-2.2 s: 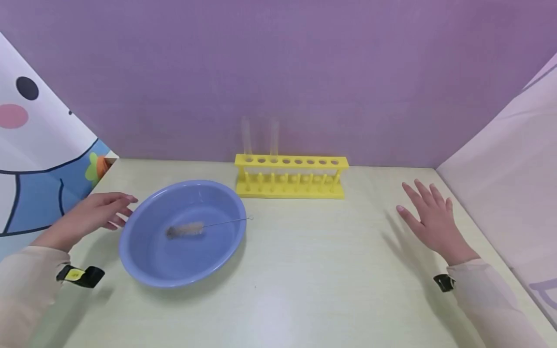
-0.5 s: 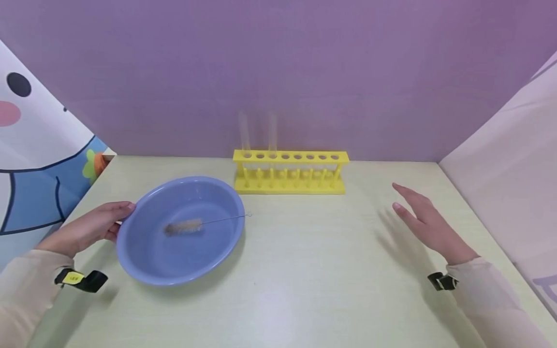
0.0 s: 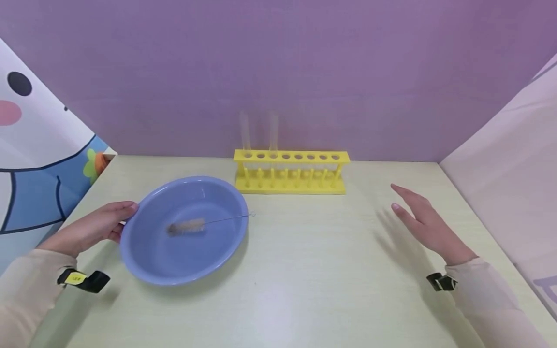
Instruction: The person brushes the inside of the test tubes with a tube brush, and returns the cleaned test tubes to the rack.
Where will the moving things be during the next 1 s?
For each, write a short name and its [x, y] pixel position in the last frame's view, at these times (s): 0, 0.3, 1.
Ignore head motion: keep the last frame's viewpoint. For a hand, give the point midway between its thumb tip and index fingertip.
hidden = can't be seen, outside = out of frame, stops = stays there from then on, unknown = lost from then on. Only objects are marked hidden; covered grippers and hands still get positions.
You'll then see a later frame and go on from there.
blue plastic basin: [184, 230] [193, 231] [208, 232]
wire-handled tube brush: [204, 224] [211, 224] [224, 225]
left hand: [141, 210] [150, 210] [162, 210]

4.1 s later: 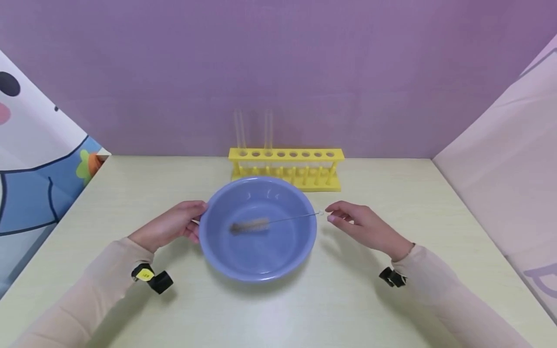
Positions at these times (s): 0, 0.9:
blue plastic basin: [258, 229] [274, 226]
wire-handled tube brush: [269, 222] [283, 219]
left hand: [209, 214] [223, 213]

